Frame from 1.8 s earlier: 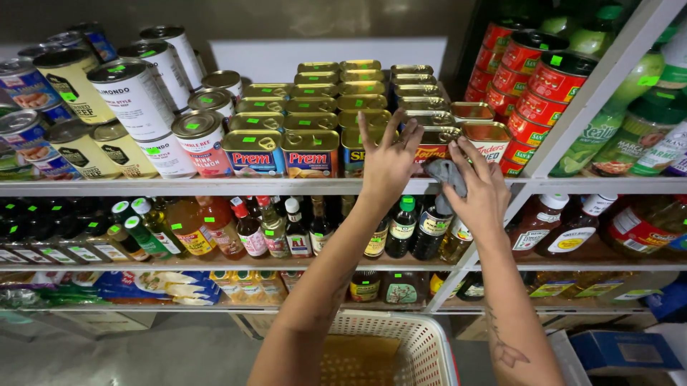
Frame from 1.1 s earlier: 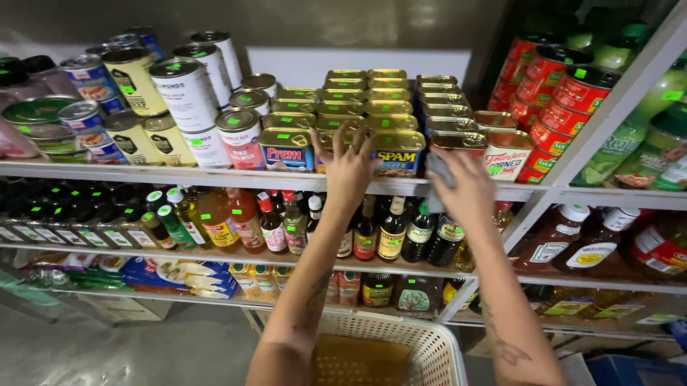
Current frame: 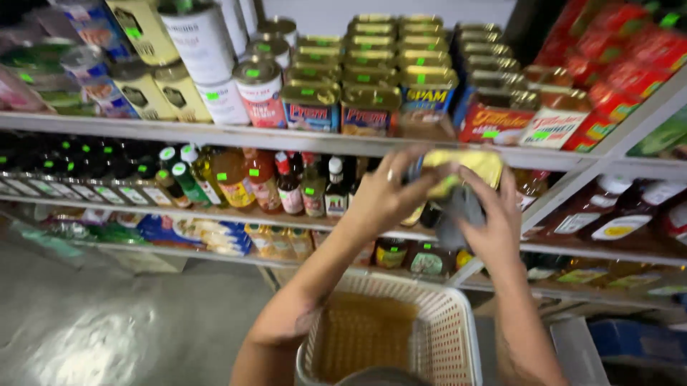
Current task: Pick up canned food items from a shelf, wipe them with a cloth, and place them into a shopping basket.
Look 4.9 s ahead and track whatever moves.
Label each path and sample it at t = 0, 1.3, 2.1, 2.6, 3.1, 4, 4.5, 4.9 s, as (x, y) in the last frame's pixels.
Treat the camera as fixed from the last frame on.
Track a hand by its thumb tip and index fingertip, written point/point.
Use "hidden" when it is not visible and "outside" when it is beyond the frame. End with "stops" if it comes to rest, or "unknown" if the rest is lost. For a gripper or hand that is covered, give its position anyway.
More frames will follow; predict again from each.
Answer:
gray cloth: (458, 212) outside (493, 93) (518, 98) (451, 290) (379, 373) (435, 249) (508, 85)
Spam can: (459, 175) (382, 360) (361, 351) (332, 340) stops
Spam can: (427, 94) hidden (408, 68) (428, 63) (409, 264) (363, 335) (346, 336) (346, 336)
Spam can: (425, 60) (425, 60) (425, 60) (425, 60) (425, 60) (425, 60) (425, 60) (415, 74)
left hand: (433, 185)/(448, 170) (366, 365)/(372, 349) (395, 68)/(396, 65) (415, 62)/(435, 29) (395, 287)/(406, 240) (354, 355)/(353, 336) (398, 153)/(402, 144) (396, 71)/(398, 62)
right hand: (451, 212)/(468, 177) (387, 363)/(390, 351) (435, 80)/(430, 81) (464, 86)/(461, 65) (433, 292)/(438, 250) (379, 354)/(377, 352) (477, 152)/(468, 141) (437, 86)/(444, 70)

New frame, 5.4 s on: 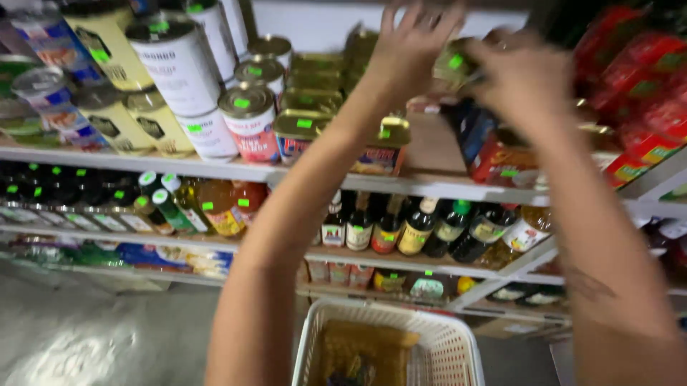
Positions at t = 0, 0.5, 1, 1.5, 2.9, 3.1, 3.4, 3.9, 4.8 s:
gray cloth: (500, 200) (474, 305) (374, 371) hidden hidden (461, 294) (379, 364) (411, 279) (498, 45)
Spam can: (453, 69) (400, 297) (354, 355) (337, 366) stops
Spam can: hidden hidden hidden hidden (479, 126) (411, 280) (364, 359) (357, 340) hidden
left hand: (445, 60)/(457, 14) (406, 311)/(425, 277) (364, 366)/(366, 350) (375, 351)/(371, 340) (408, 165)/(443, 168) (398, 298)/(406, 243) (358, 368)/(354, 358) (353, 363)/(358, 345) (409, 29)/(405, 29)
right hand: (483, 91)/(477, 49) (447, 318)/(451, 276) (384, 365)/(372, 348) (414, 327)/(414, 324) unknown

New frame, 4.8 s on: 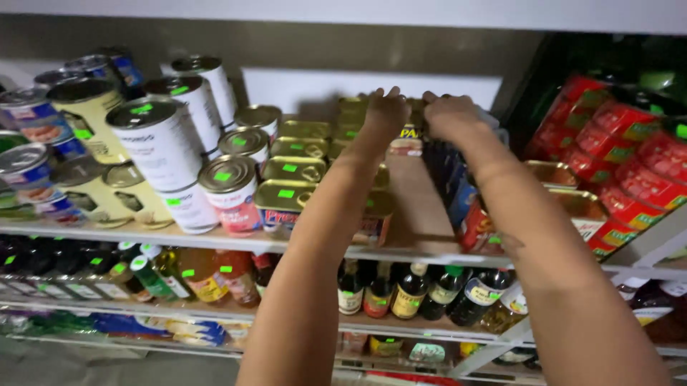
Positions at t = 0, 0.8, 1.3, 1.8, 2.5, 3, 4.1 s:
gray cloth: (492, 129) (459, 144) (472, 256) outside outside (432, 217) (378, 185)
Spam can: (406, 131) (413, 160) (422, 105) outside outside outside outside
Spam can: hidden (403, 117) (396, 103) (402, 319) outside outside outside
left hand: (404, 108)/(401, 108) (397, 98)/(395, 98) (417, 68)/(408, 62) outside/(327, 319) outside (408, 221)/(406, 200) (410, 223)/(403, 230)
right hand: (428, 117)/(432, 115) (400, 144)/(422, 135) (415, 125)/(457, 79) outside/(466, 359) outside (425, 232)/(447, 222) (396, 190)/(399, 185)

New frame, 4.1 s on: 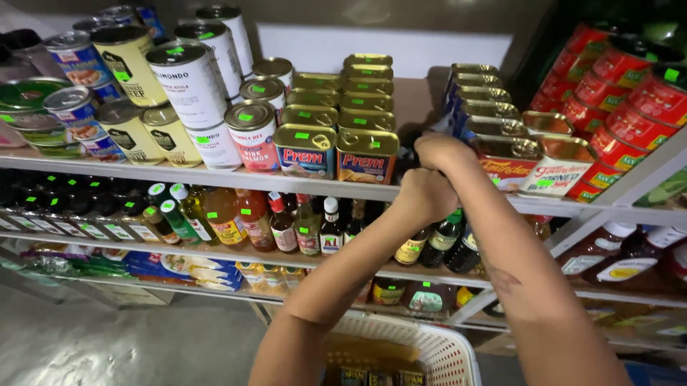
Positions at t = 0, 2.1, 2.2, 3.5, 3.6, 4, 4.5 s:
gray cloth: (411, 153) outside outside (458, 305) (404, 325) (395, 314) (436, 267)
Spam can: hidden outside outside (380, 323) (382, 309) (387, 303) (394, 295)
left hand: (446, 190)/(437, 197) outside outside (374, 326)/(374, 315) (392, 327)/(384, 308) (400, 315)/(390, 285) (416, 311)/(391, 272)
right hand: (430, 158)/(432, 154) (392, 378)/outside outside/(379, 381) (465, 319)/(478, 300) (430, 333)/(435, 299) (392, 305)/(396, 301) (447, 273)/(453, 263)

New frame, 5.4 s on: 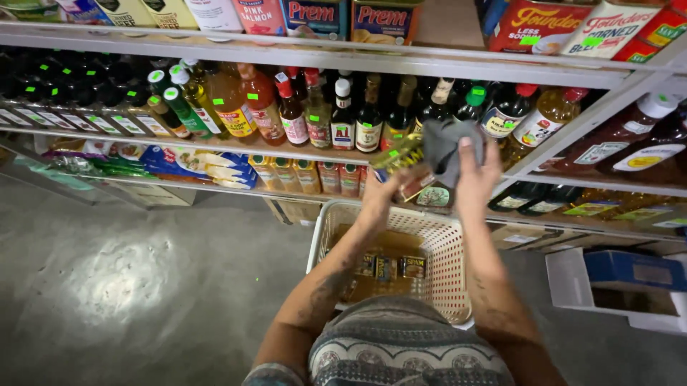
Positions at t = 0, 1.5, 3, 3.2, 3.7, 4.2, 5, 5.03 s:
gray cloth: (449, 148) (400, 213) (504, 130) (503, 112) (472, 51) (452, 108) stops
Spam can: (404, 166) (384, 192) (455, 103) (493, 34) (452, 9) outside outside outside
left hand: (408, 171)/(401, 158) (366, 153)/(392, 165) (468, 117)/(419, 82) (479, 77)/outside (445, 36)/outside (453, 55)/(447, 2) (452, 20)/outside (452, 20)/outside
right hand: (451, 145)/(461, 136) (404, 170)/(402, 144) (490, 118)/(507, 112) (490, 79)/(524, 41) (459, 47)/(500, 10) (449, 79)/(461, 18) (459, 74)/(464, 8) (460, 74)/(463, 11)

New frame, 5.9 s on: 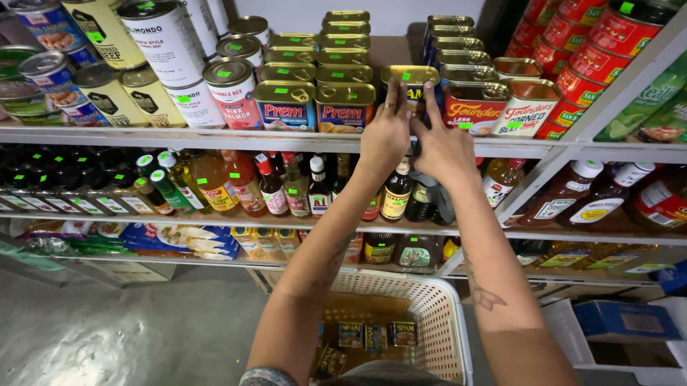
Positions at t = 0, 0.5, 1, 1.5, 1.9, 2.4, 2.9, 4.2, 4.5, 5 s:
gray cloth: (432, 193) (428, 240) (382, 318) (372, 301) (380, 291) (385, 250) (341, 236) (336, 251) (378, 238) (374, 239)
Spam can: (351, 335) (351, 335) (355, 317) (356, 302) (359, 291) (354, 261) (321, 242) hidden (346, 235) (352, 250)
Spam can: (409, 88) hidden hidden hidden hidden hidden (392, 116) stops
left hand: (407, 113)/(404, 83) (433, 243)/(432, 208) (369, 316)/(363, 319) (362, 300)/(356, 305) (369, 289)/(357, 287) (370, 283)/(354, 250) (341, 238)/(332, 229) (337, 221)/(339, 215) (321, 215)/(342, 187) (380, 278)/(335, 194)
right hand: (420, 159)/(412, 121) (423, 222)/(430, 198) (383, 311)/(387, 300) (380, 309)/(380, 295) (386, 282)/(394, 278) (380, 249)/(391, 234) (343, 234)/(349, 217) (347, 251)/(347, 217) (360, 228)/(364, 211) (383, 233)/(383, 231)

